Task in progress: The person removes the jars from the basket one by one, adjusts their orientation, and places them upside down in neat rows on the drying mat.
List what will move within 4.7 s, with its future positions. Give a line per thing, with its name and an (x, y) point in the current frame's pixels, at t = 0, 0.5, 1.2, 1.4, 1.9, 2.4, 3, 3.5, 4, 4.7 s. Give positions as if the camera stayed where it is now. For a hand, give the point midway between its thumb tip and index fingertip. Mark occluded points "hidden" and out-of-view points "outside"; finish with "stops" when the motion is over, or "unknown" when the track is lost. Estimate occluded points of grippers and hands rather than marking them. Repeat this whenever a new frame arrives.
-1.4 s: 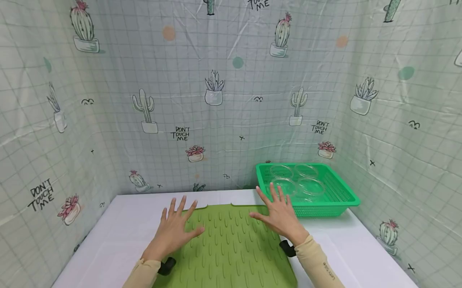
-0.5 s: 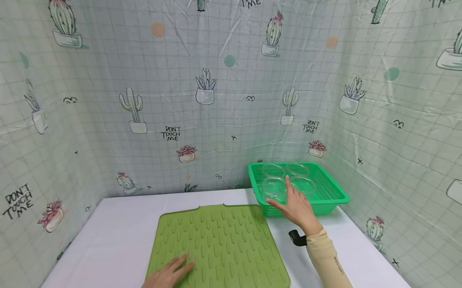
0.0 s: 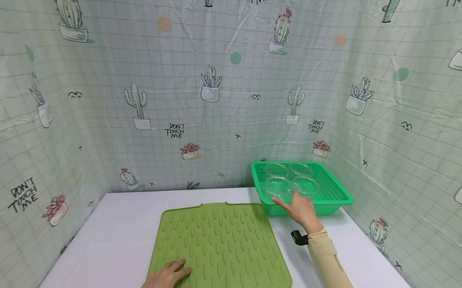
clear plastic jar: (277, 194) (277, 194) (273, 192) (273, 191) (273, 190) (277, 184) (279, 178) (273, 172) (266, 174) (249, 181)
left hand: (196, 277) (196, 279) (195, 280) (195, 279) (195, 281) (195, 282) (195, 281) (198, 255) (207, 194) (206, 178)
right hand: (284, 194) (280, 196) (279, 189) (279, 188) (279, 188) (282, 180) (284, 173) (277, 169) (267, 172) (253, 181)

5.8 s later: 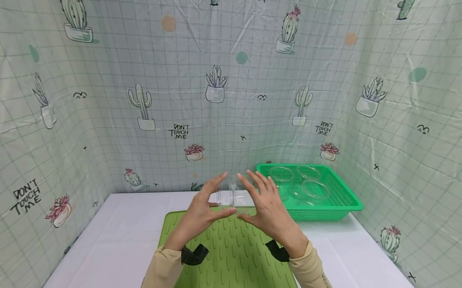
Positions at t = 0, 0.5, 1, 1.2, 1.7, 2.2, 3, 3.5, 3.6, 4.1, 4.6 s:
clear plastic jar: (240, 191) (239, 190) (240, 190) (241, 191) (241, 190) (243, 190) (245, 190) (244, 189) (244, 189) (239, 193) (223, 197)
left hand: (232, 191) (229, 188) (229, 189) (230, 190) (230, 189) (230, 189) (226, 190) (242, 220) (241, 231) (229, 271) (219, 280)
right hand: (241, 196) (261, 176) (274, 167) (264, 171) (261, 174) (262, 174) (264, 174) (263, 176) (262, 176) (253, 179) (233, 186)

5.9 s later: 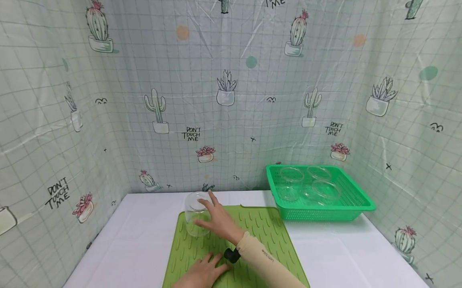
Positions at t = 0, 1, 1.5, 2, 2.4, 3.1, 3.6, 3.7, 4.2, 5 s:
right hand: (199, 209) (225, 204) (265, 191) (305, 185) (308, 186) (323, 191) (329, 205) (326, 204) (322, 189) (317, 186)

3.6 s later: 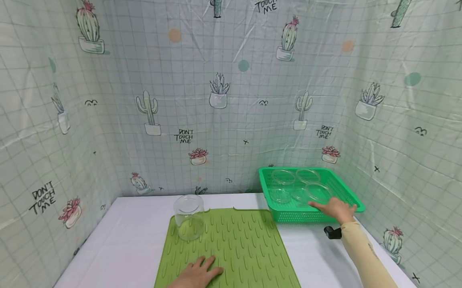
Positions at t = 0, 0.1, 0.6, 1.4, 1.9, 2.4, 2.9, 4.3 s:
clear plastic jar: (315, 199) (313, 199) (308, 196) (307, 194) (311, 189) (295, 177) (269, 186) (256, 202)
right hand: (320, 207) (318, 206) (313, 191) (309, 188) (314, 181) (296, 170) (267, 185) (252, 204)

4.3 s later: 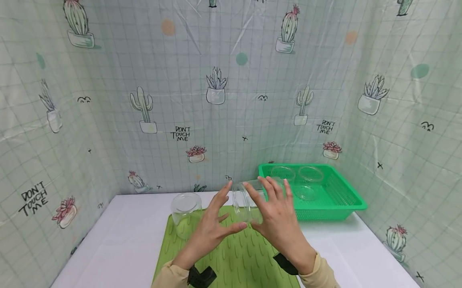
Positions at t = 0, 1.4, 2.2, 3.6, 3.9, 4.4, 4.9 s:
clear plastic jar: (253, 202) (246, 199) (249, 197) (234, 213) stops
left hand: (239, 201) (231, 198) (237, 227) (209, 278) stops
right hand: (249, 204) (269, 179) (265, 181) (232, 209) (231, 209) (233, 205) (267, 180)

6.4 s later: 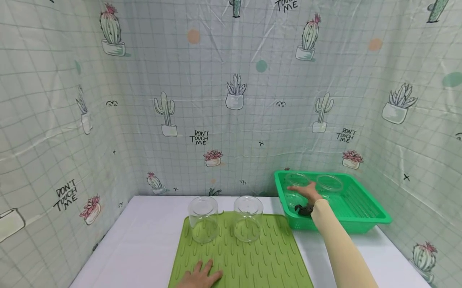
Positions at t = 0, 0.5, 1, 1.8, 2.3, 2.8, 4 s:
clear plastic jar: (296, 190) (300, 190) (295, 188) (266, 204) (262, 213) (258, 219) (255, 218)
left hand: (225, 279) (225, 280) (225, 280) (224, 284) (229, 259) (241, 218) (241, 218)
right hand: (302, 183) (309, 181) (298, 176) (263, 204) (258, 214) (251, 221) (275, 190)

